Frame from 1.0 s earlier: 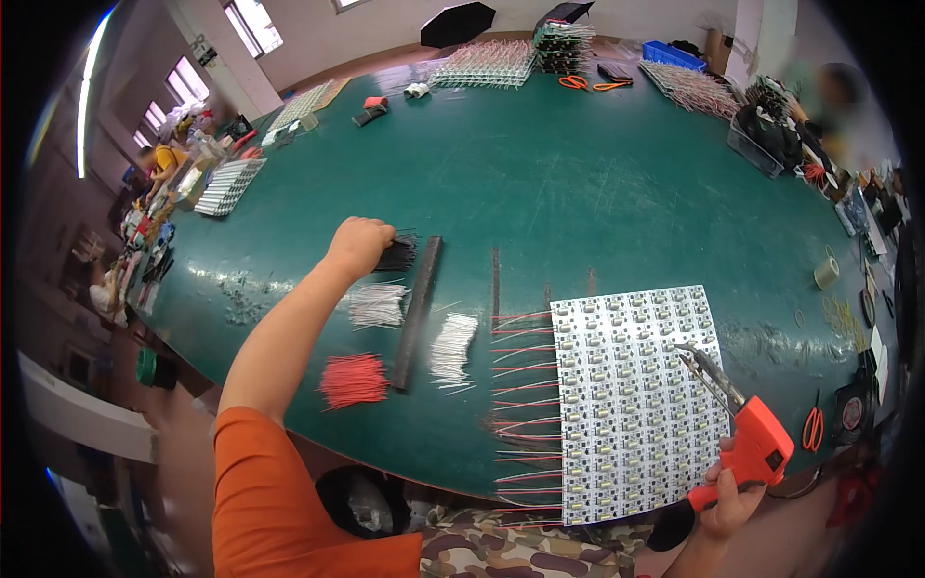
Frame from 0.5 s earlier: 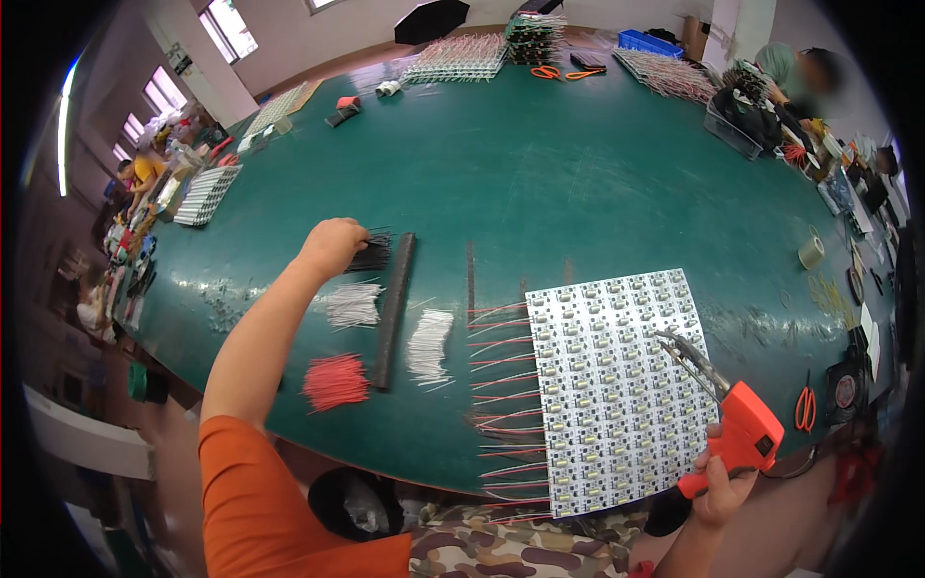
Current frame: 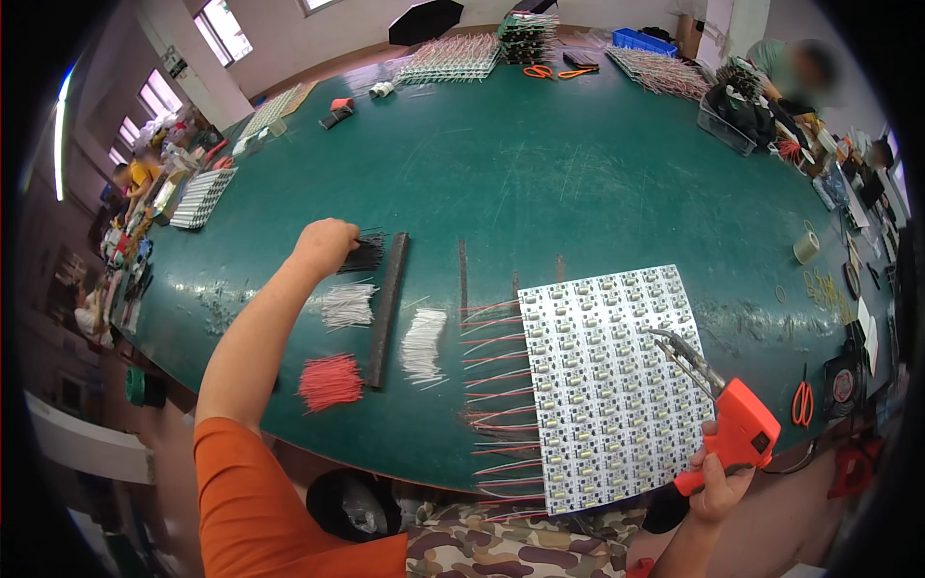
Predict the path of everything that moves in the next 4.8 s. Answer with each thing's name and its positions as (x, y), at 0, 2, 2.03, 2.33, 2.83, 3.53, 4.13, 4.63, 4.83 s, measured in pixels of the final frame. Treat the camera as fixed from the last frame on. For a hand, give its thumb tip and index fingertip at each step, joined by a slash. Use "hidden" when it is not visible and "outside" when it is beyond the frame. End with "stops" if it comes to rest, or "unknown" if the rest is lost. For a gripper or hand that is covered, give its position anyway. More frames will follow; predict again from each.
red soldering gun: (739, 419) (731, 427) (732, 427) (735, 431) (791, 399) (684, 349) (656, 350) (642, 350) (639, 349)
small bunch of black wires: hidden (426, 238) (428, 238) (445, 243) (505, 276) (541, 294) (540, 298) stops
left hand: (353, 246)/(349, 243) (423, 245)/(417, 249) (424, 245)/(418, 248) (441, 251)/(438, 256) (480, 280)/(497, 268) (514, 298)/(524, 285) (517, 308)/(527, 292) stops
right hand: (711, 455)/(731, 420) (704, 466)/(725, 428) (703, 466)/(725, 428) (706, 472)/(729, 432) (750, 457)/(782, 400) (669, 407)/(684, 350) (646, 404)/(654, 358) (629, 400)/(644, 362) (626, 398)/(641, 358)

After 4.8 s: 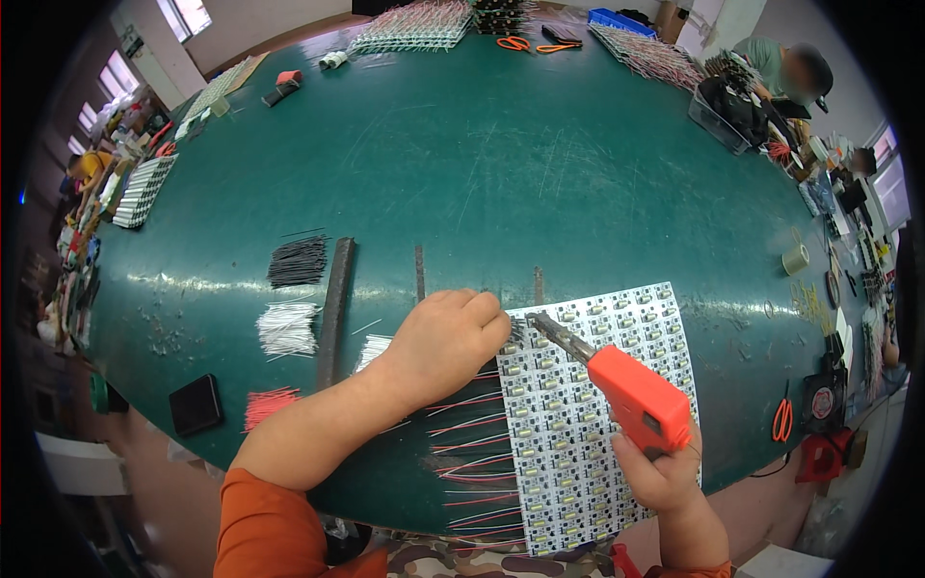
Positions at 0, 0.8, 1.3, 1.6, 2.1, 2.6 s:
red soldering gun: (630, 386) (621, 391) (638, 393) (644, 397) (652, 406) (695, 418)
small bunch of black wires: (515, 327) (517, 327) (516, 327) (513, 326) (512, 324) (464, 362)
left hand: (489, 340)/(502, 321) (490, 339)/(501, 321) (490, 337)/(500, 321) (487, 333)/(497, 317) (483, 330)/(496, 312) (443, 395)/(451, 371)
right hand: (613, 439)/(632, 397) (606, 444)/(631, 391) (617, 449)/(639, 403) (621, 454)/(642, 411) (625, 461)/(646, 424) (659, 466)/(688, 418)

